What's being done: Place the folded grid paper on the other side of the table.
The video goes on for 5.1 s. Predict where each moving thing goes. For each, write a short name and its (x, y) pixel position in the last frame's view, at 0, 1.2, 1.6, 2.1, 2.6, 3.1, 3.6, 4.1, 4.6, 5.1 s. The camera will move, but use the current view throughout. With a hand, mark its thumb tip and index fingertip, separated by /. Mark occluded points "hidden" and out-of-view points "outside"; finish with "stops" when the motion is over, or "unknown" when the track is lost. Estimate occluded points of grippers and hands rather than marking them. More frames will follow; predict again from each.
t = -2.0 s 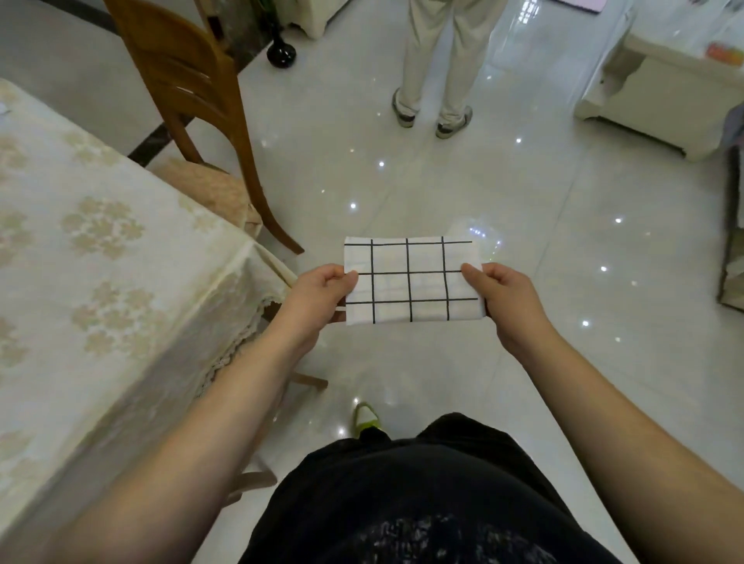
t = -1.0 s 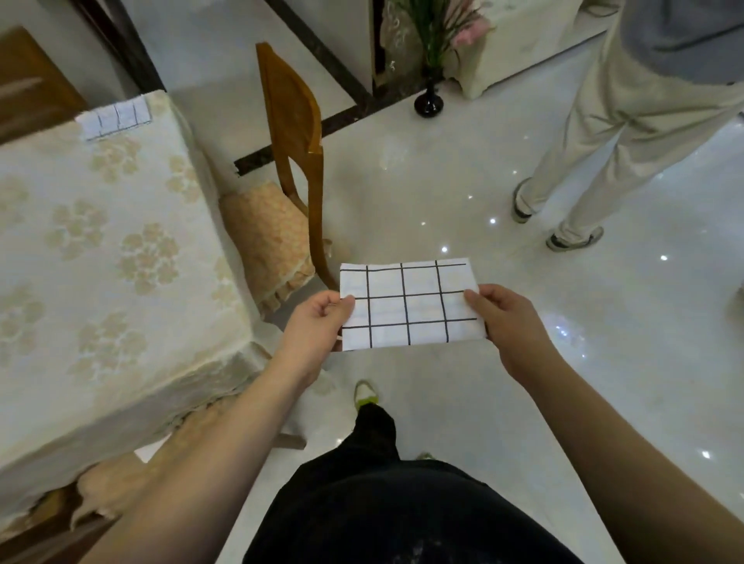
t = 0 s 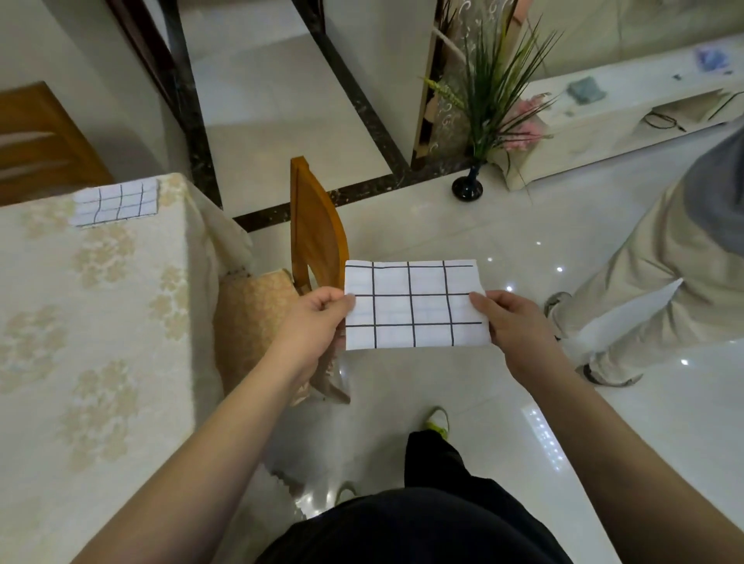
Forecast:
white grid paper: (414, 303) (380, 102) (347, 70) (310, 31) (230, 31) (161, 32) (98, 35) (59, 73) (78, 152) (103, 196)
left hand: (351, 294)/(360, 305) (339, 106)/(345, 116) (313, 74)/(318, 84) (288, 38)/(293, 47) (208, 48)/(217, 55) (145, 47)/(151, 45) (103, 49)/(114, 60) (77, 90)/(85, 93) (116, 162)/(119, 162) (139, 194)/(141, 193)
right hand: (471, 296)/(467, 301) (413, 79)/(410, 89) (372, 49)/(372, 56) (324, 12)/(325, 15) (240, 0)/(237, 5) (168, 13)/(165, 15) (83, 15)/(81, 16) (33, 54)/(32, 60) (29, 140)/(34, 149) (61, 200)/(64, 206)

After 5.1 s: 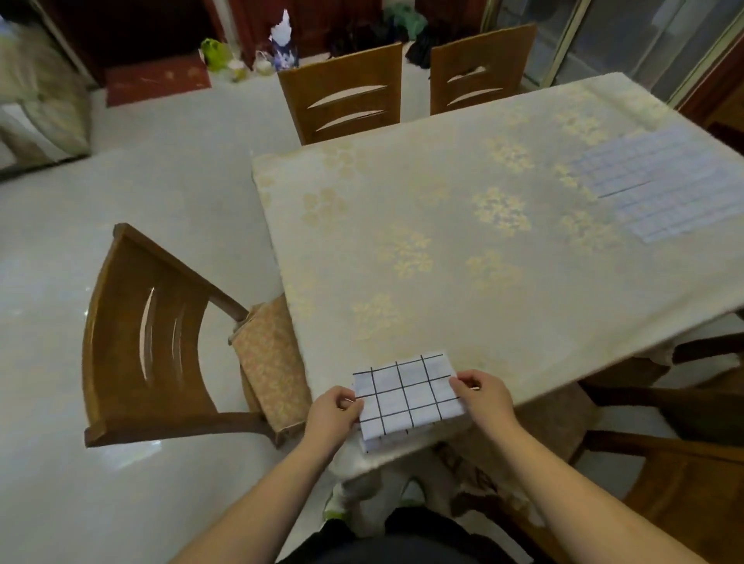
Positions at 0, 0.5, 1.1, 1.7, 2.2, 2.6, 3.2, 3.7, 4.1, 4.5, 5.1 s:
left hand: (360, 404)/(355, 403) (360, 412)/(350, 416) (353, 406)/(348, 414) (312, 430)/(296, 419) (180, 534)/(161, 510) outside outside outside outside outside (41, 164)/(58, 152)
right hand: (450, 381)/(452, 382) (442, 388)/(446, 387) (448, 381)/(452, 382) (355, 386)/(359, 385) (201, 495)/(220, 469) outside/(79, 553) outside outside outside outside (69, 165)/(99, 165)

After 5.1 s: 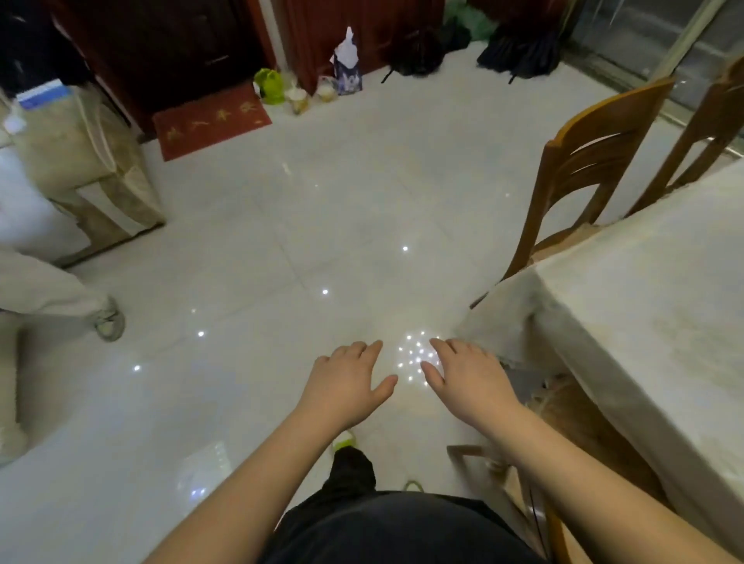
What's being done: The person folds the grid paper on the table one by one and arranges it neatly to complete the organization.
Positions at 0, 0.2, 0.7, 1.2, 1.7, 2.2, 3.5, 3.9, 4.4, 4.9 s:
left hand: (395, 370)/(380, 331) (391, 305)/(383, 274) (394, 181)/(396, 160) (475, 91)/(475, 81) (507, 48)/(510, 40) (535, 3)/(537, 12) outside outside outside outside
right hand: (424, 360)/(432, 339) (419, 295)/(430, 283) (421, 171)/(437, 167) (488, 105)/(499, 103) (518, 62)/(532, 59) (556, 9)/(572, 7) outside outside outside outside

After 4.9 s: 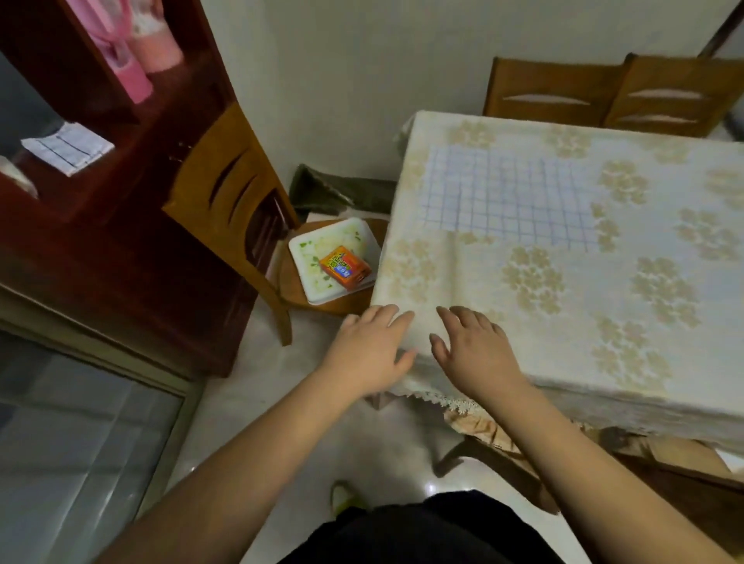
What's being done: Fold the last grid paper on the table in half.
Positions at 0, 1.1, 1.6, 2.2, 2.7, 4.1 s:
white grid paper: (508, 198) (508, 198) (503, 195) (481, 226) (473, 250) (483, 274)
left hand: (415, 343)/(411, 301) (429, 215)/(430, 200) (427, 208)/(430, 196) (405, 259)/(434, 230) (401, 245)/(417, 251) (486, 224)/(500, 222)
right hand: (433, 335)/(441, 307) (458, 242)/(462, 228) (451, 225)/(455, 226) (442, 278)/(453, 264) (459, 293)/(469, 271) (533, 303)/(522, 324)

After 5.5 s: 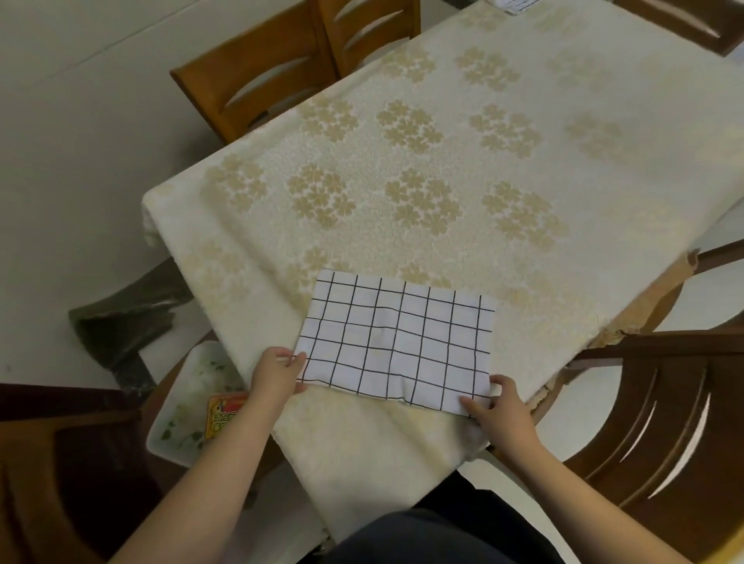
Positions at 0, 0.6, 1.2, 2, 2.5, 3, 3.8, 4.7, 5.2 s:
white grid paper: (398, 341) (383, 375) (374, 388) (372, 381) (359, 387) (367, 392) (378, 398) (368, 387) (388, 337)
left hand: (304, 353)/(293, 354) (285, 388)/(282, 384) (282, 404)/(279, 392) (341, 428)/(335, 432) (318, 415)/(315, 408) (307, 409)/(309, 399) (289, 397)/(306, 388) (331, 341)/(339, 335) (309, 341)/(303, 337)
right hand: (460, 396)/(489, 378) (457, 444)/(482, 422) (432, 386)/(436, 376) (378, 328)/(393, 313) (378, 345)/(390, 339) (407, 348)/(398, 348) (421, 334)/(402, 346) (383, 350)/(370, 336) (401, 311)/(409, 316)

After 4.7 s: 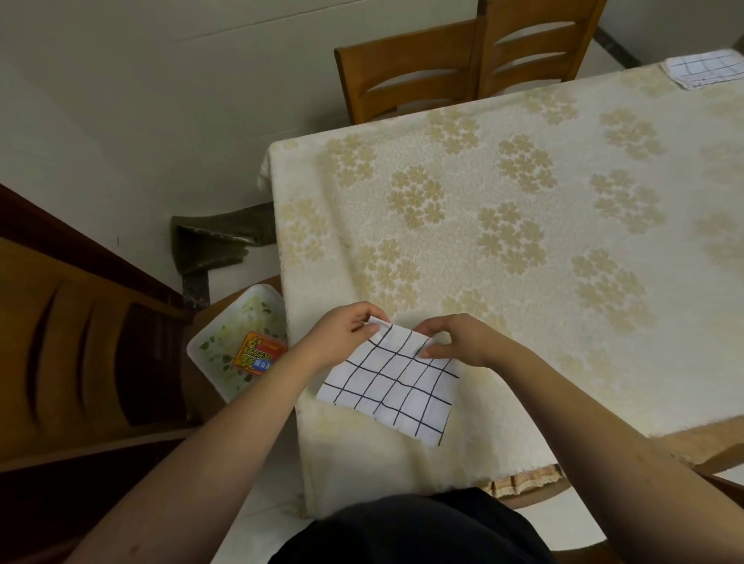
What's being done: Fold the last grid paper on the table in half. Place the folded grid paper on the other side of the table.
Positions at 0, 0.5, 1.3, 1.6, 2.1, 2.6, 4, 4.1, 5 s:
white grid paper: (393, 380) (427, 345) (445, 365) (444, 397) (448, 400) (454, 406) outside outside outside
left hand: (377, 325)/(388, 322) (357, 317)/(353, 312) (395, 335)/(395, 333) (372, 324)/(380, 324) (416, 364)/(418, 358) (434, 377)/(433, 378) (444, 534)/(455, 514) outside/(485, 551) outside
right hand: (419, 353)/(412, 337) (450, 328)/(455, 335) (486, 371)/(477, 367) (495, 373)/(480, 377) (484, 368)/(483, 358) (492, 373)/(482, 356) outside outside outside

